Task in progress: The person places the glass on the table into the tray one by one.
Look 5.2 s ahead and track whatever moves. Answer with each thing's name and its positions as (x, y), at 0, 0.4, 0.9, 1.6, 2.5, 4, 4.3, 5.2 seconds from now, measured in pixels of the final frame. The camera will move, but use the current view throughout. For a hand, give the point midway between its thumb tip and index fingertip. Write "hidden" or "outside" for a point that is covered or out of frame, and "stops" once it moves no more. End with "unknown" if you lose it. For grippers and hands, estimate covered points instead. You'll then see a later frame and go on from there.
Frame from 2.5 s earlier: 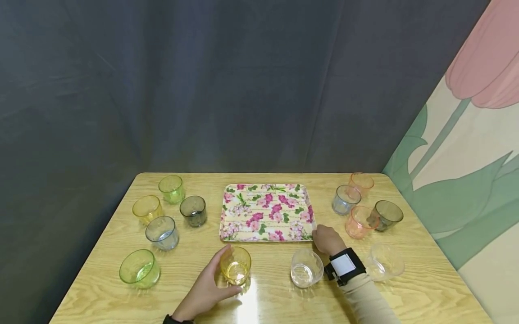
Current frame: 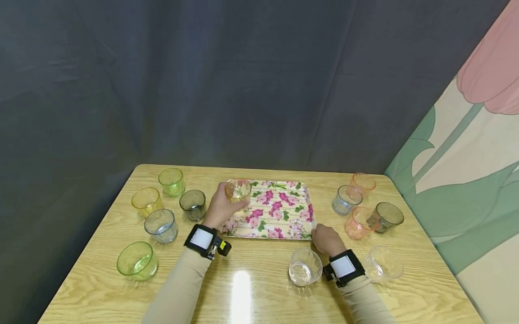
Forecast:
yellow glass: (238, 192) (238, 192) (238, 190) (236, 184) stops
left hand: (245, 191) (245, 192) (244, 189) (241, 184) (241, 180) (262, 172) (281, 196) (308, 254)

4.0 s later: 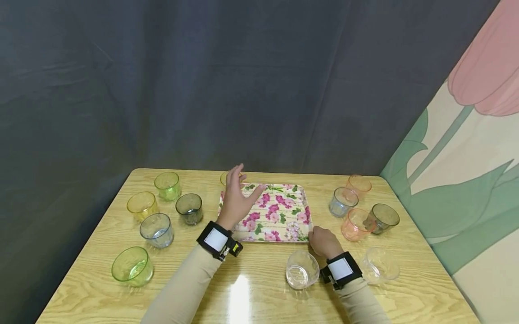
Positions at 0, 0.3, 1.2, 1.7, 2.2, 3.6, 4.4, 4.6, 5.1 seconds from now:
clear glass: (302, 271) (302, 271) (302, 271) (302, 271) (302, 269) (297, 261) (275, 238) (271, 232) (252, 214)
left hand: (258, 175) (278, 199) (304, 256) (309, 267) (308, 265) (307, 260) (285, 234) (281, 231) (261, 211)

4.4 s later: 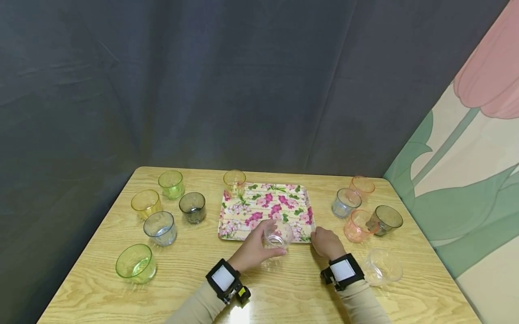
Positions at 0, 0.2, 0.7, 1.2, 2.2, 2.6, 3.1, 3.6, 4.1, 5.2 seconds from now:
clear glass: (277, 238) (273, 231) (255, 213) (242, 202) (232, 198) stops
left hand: (287, 234) (283, 230) (264, 211) (251, 201) (240, 198) (240, 198) (239, 197) (235, 196) (238, 191) (175, 221)

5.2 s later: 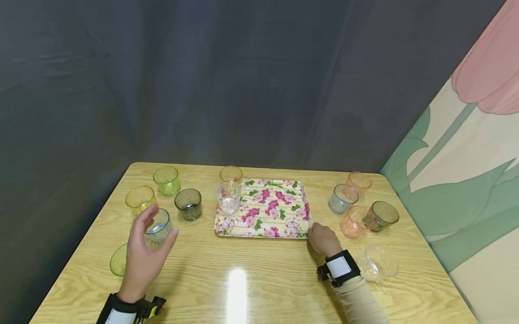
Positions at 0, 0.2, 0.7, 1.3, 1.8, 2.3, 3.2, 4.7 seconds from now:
green glass: (123, 261) (123, 261) (123, 261) (131, 261) (129, 262) (124, 247) (207, 208) (226, 215)
left hand: (171, 218) (149, 225) (128, 248) (131, 256) (137, 256) (135, 240) (217, 205) (234, 212)

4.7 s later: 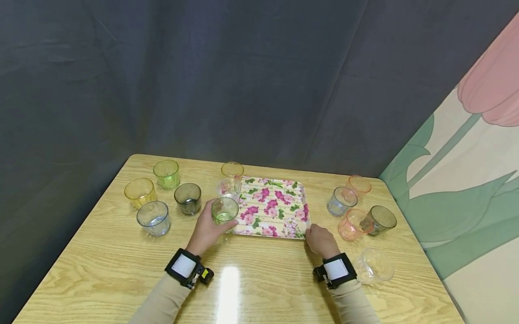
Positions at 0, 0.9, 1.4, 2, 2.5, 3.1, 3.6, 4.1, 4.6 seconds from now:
left hand: (234, 209) (233, 209) (220, 202) (217, 216) stops
right hand: (316, 234) (316, 234) (316, 234) (316, 233) (316, 233) (315, 233) (335, 224) (401, 240) (402, 259)

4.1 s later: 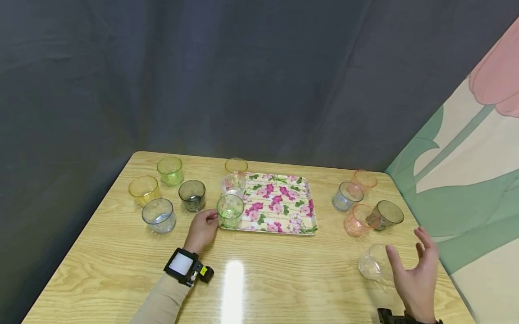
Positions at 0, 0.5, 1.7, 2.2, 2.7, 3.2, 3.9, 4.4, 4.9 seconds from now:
clear glass: (376, 262) (376, 262) (377, 263) (378, 253) (357, 227) (331, 205) (311, 186) (292, 177) (277, 174)
right hand: (409, 237) (410, 255) (385, 260) (383, 247) (359, 222) (335, 203) (317, 182) (297, 174) (281, 172)

